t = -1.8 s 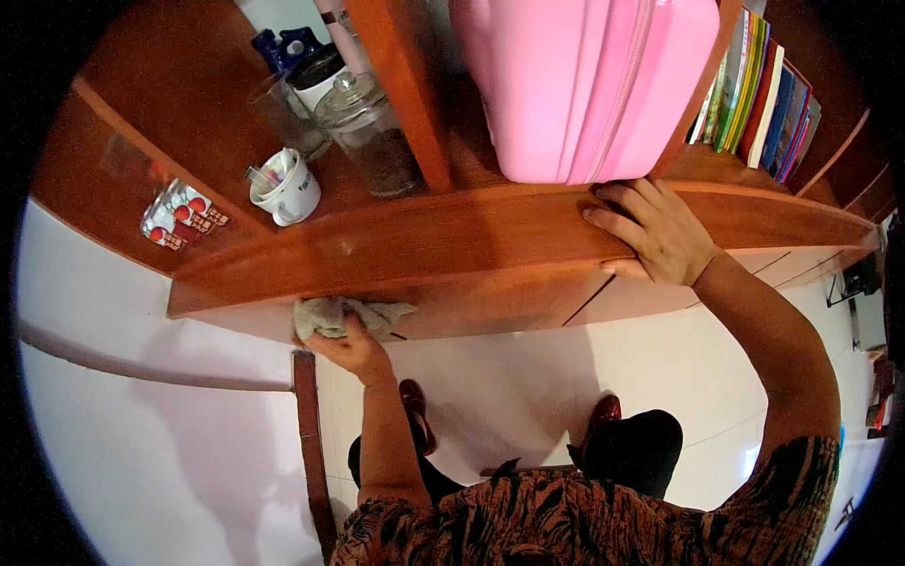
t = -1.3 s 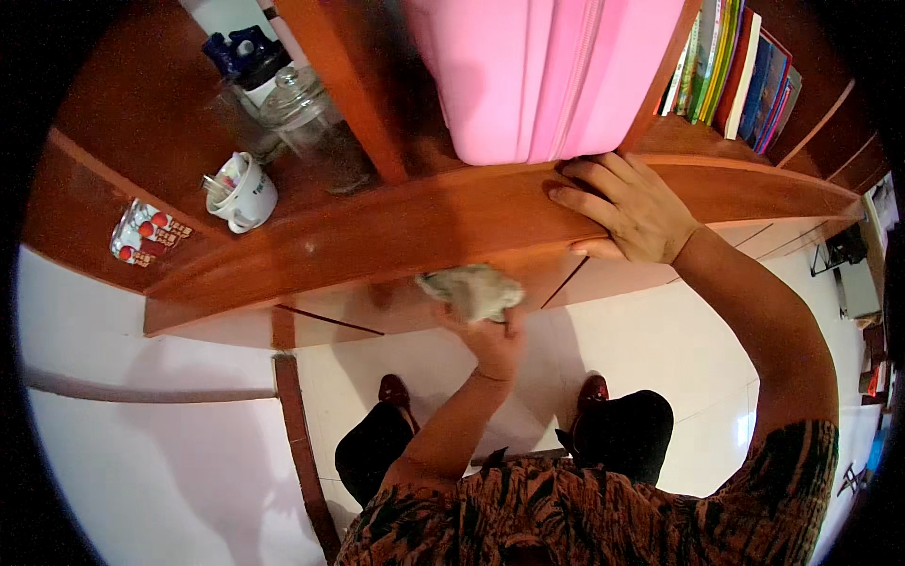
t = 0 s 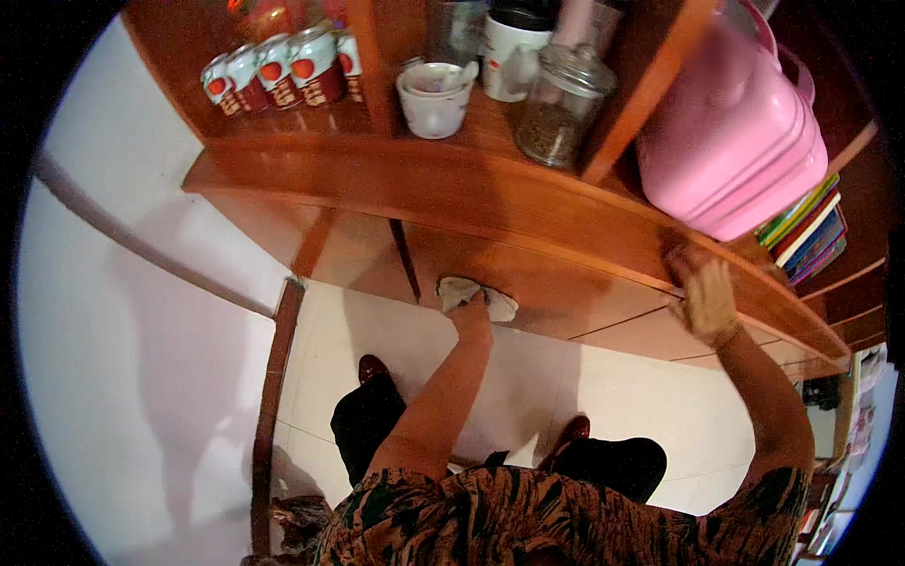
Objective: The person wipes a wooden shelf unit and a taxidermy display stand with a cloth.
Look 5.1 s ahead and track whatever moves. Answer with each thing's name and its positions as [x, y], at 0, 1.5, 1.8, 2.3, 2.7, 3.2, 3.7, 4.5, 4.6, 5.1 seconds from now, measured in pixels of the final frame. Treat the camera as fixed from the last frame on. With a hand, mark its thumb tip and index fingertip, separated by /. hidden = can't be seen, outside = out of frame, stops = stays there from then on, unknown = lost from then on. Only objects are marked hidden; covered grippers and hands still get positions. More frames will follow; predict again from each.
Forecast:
grey-green cleaning cloth: [477, 297] [416, 318] [412, 319] [311, 290] [361, 306] [400, 297] [392, 250] [213, 211] [214, 210] [317, 231]
left hand: [478, 291]/[458, 289] [416, 318]/[410, 311] [406, 317]/[405, 310] [318, 286]/[316, 283] [364, 302]/[365, 298] [383, 286]/[388, 283] [440, 262]/[404, 243] [219, 205]/[216, 197] [217, 206]/[218, 201] [331, 227]/[300, 218]
right hand: [662, 303]/[671, 258] [546, 260]/[520, 207] [552, 261]/[528, 204] [580, 276]/[560, 212] [565, 265]/[536, 208] [536, 257]/[518, 207] [531, 256]/[495, 204] [530, 260]/[500, 208] [528, 260]/[498, 208] [517, 258]/[502, 205]

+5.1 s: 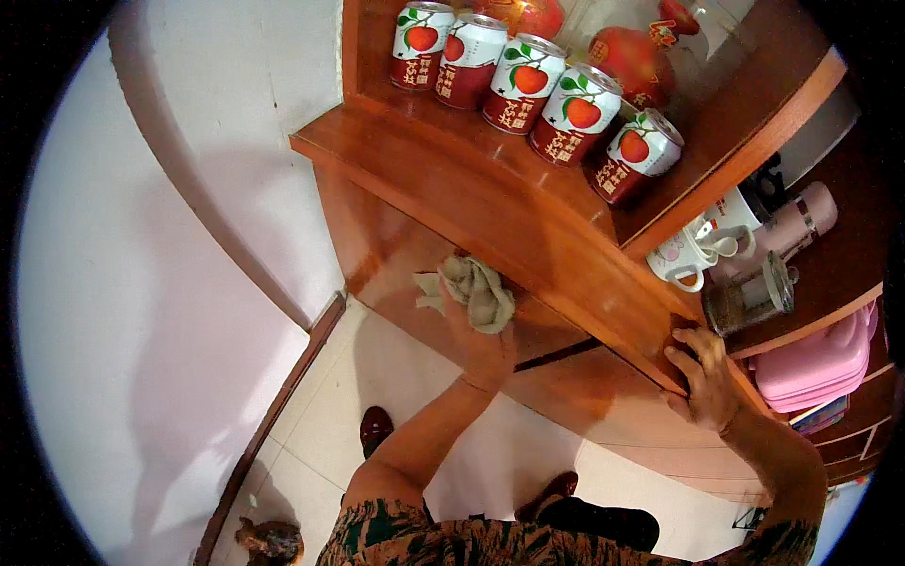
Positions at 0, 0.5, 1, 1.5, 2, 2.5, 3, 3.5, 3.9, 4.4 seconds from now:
grey-green cleaning cloth: [472, 291] [338, 235] [351, 300] [420, 348] [504, 349] [484, 297] [349, 283] [423, 342] [464, 332] [563, 422]
left hand: [490, 295]/[457, 267] [349, 233]/[345, 229] [349, 295]/[355, 296] [411, 331]/[415, 325] [506, 339]/[500, 331] [521, 316]/[495, 303] [348, 278]/[351, 273] [420, 332]/[414, 321] [473, 324]/[450, 307] [572, 422]/[561, 405]
right hand: [662, 398]/[670, 350] [665, 400]/[675, 356] [682, 407]/[687, 363] [672, 400]/[677, 360] [659, 391]/[661, 345] [656, 392]/[659, 345] [660, 397]/[664, 351] [671, 405]/[673, 362] [663, 381]/[665, 339] [680, 352]/[683, 322]

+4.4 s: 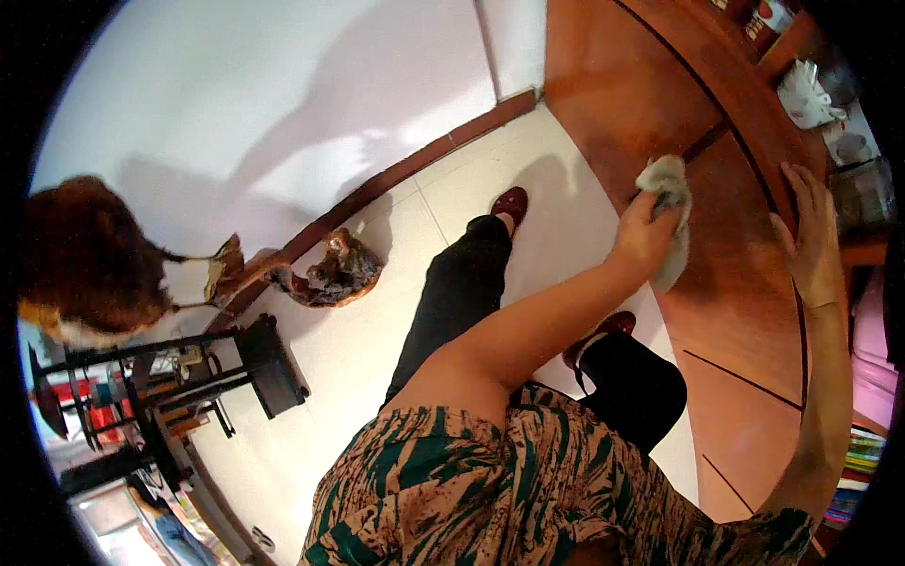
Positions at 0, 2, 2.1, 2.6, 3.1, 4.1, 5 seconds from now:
grey-green cleaning cloth: [667, 212] [218, 332] [207, 320] [208, 303] [215, 297] [218, 326] [234, 312]
left hand: [675, 209]/[672, 199] [197, 320]/[205, 313] [193, 302]/[199, 296] [217, 272]/[212, 250] [221, 265]/[217, 247] [209, 289]/[204, 277] [216, 284]/[215, 275]
right hand: [787, 213]/[791, 164] [560, 362]/[566, 347] [562, 362]/[569, 348] [561, 365]/[570, 351] [562, 364]/[569, 350] [564, 362]/[570, 351] [513, 288]/[518, 273]

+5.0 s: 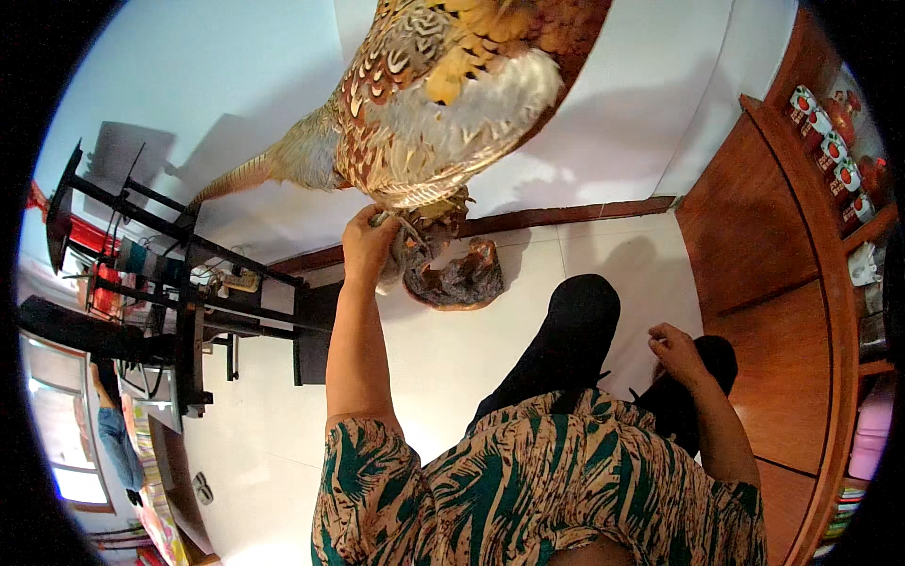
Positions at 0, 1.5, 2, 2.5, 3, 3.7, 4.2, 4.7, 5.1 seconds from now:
grey-green cleaning cloth: [392, 255] [567, 287] [479, 227] [488, 242] [472, 232] [509, 259] [487, 312] [498, 345] [505, 321]
left hand: [393, 217]/[387, 208] [484, 289]/[451, 286] [460, 233]/[408, 222] [451, 233]/[418, 222] stops
right hand: [650, 344]/[652, 335] [570, 297]/[567, 273] [484, 246]/[482, 222] [503, 262]/[496, 234] [487, 247]/[482, 231] [512, 269]/[516, 257] [501, 329]/[494, 318] [506, 352]/[495, 337] [506, 327]/[500, 317]

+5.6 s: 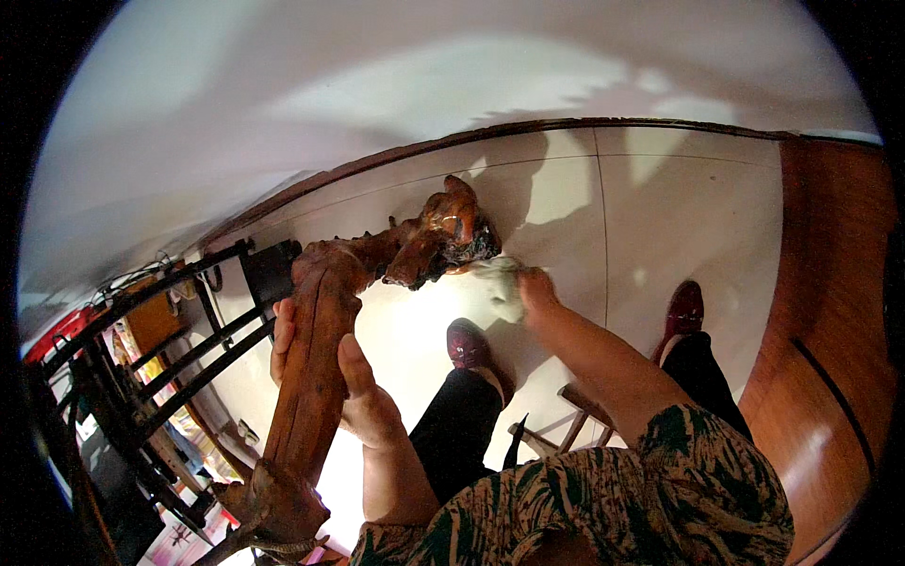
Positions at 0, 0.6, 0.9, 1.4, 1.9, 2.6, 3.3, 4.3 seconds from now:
grey-green cleaning cloth: [501, 284] [522, 286] [501, 234] [521, 290] [567, 375] [456, 302] [384, 314] [370, 379]
left hand: [344, 336]/[280, 321] [343, 334]/[280, 319] [343, 329]/[279, 314] [368, 343]/[299, 321] [563, 376]/[554, 348] [450, 314]/[445, 291] [379, 303]/[370, 296] [339, 400]/[328, 350]
right hand: [505, 263]/[502, 260] [527, 273]/[531, 261] [496, 247]/[500, 233] [525, 322]/[532, 290] [545, 443]/[568, 377] [531, 451]/[532, 413] [537, 448]/[538, 416] [555, 406]/[553, 380]

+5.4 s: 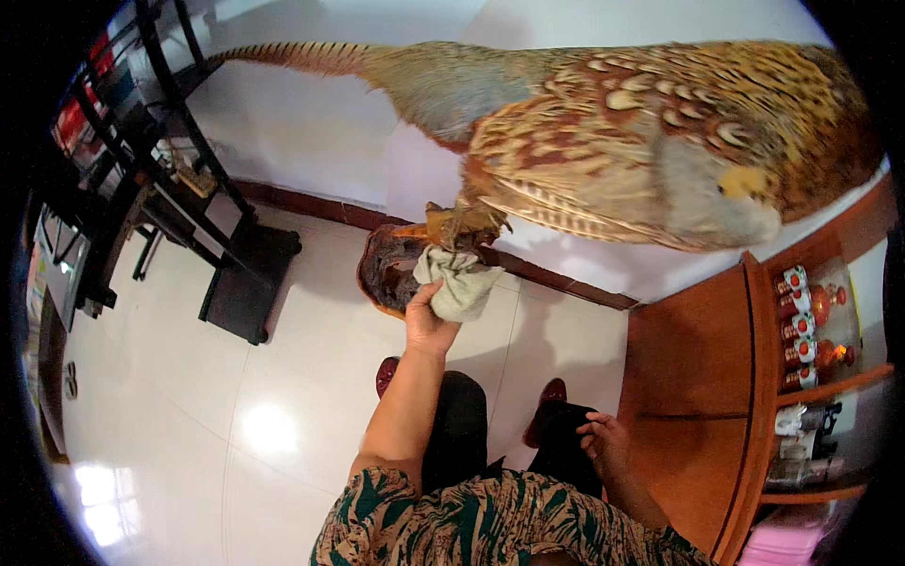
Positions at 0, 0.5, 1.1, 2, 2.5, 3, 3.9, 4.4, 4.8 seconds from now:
grey-green cleaning cloth: [457, 280] [437, 225] [423, 225] [366, 276] [399, 324] [461, 338] [396, 309] [395, 295] [405, 284]
left hand: [437, 281]/[444, 265] [438, 259]/[439, 232] [408, 231]/[416, 225] [371, 291]/[366, 285] [412, 320]/[395, 316] [455, 333]/[459, 333] [400, 308]/[390, 304] [410, 307]/[403, 298] [409, 305]/[408, 284]
right hand: [595, 422]/[590, 417] [598, 414]/[593, 408] [612, 405]/[607, 406] [645, 409]/[636, 417] [641, 412]/[635, 422] [647, 419]/[643, 426] [645, 414]/[640, 422] [632, 408]/[625, 415] [631, 407]/[631, 416]

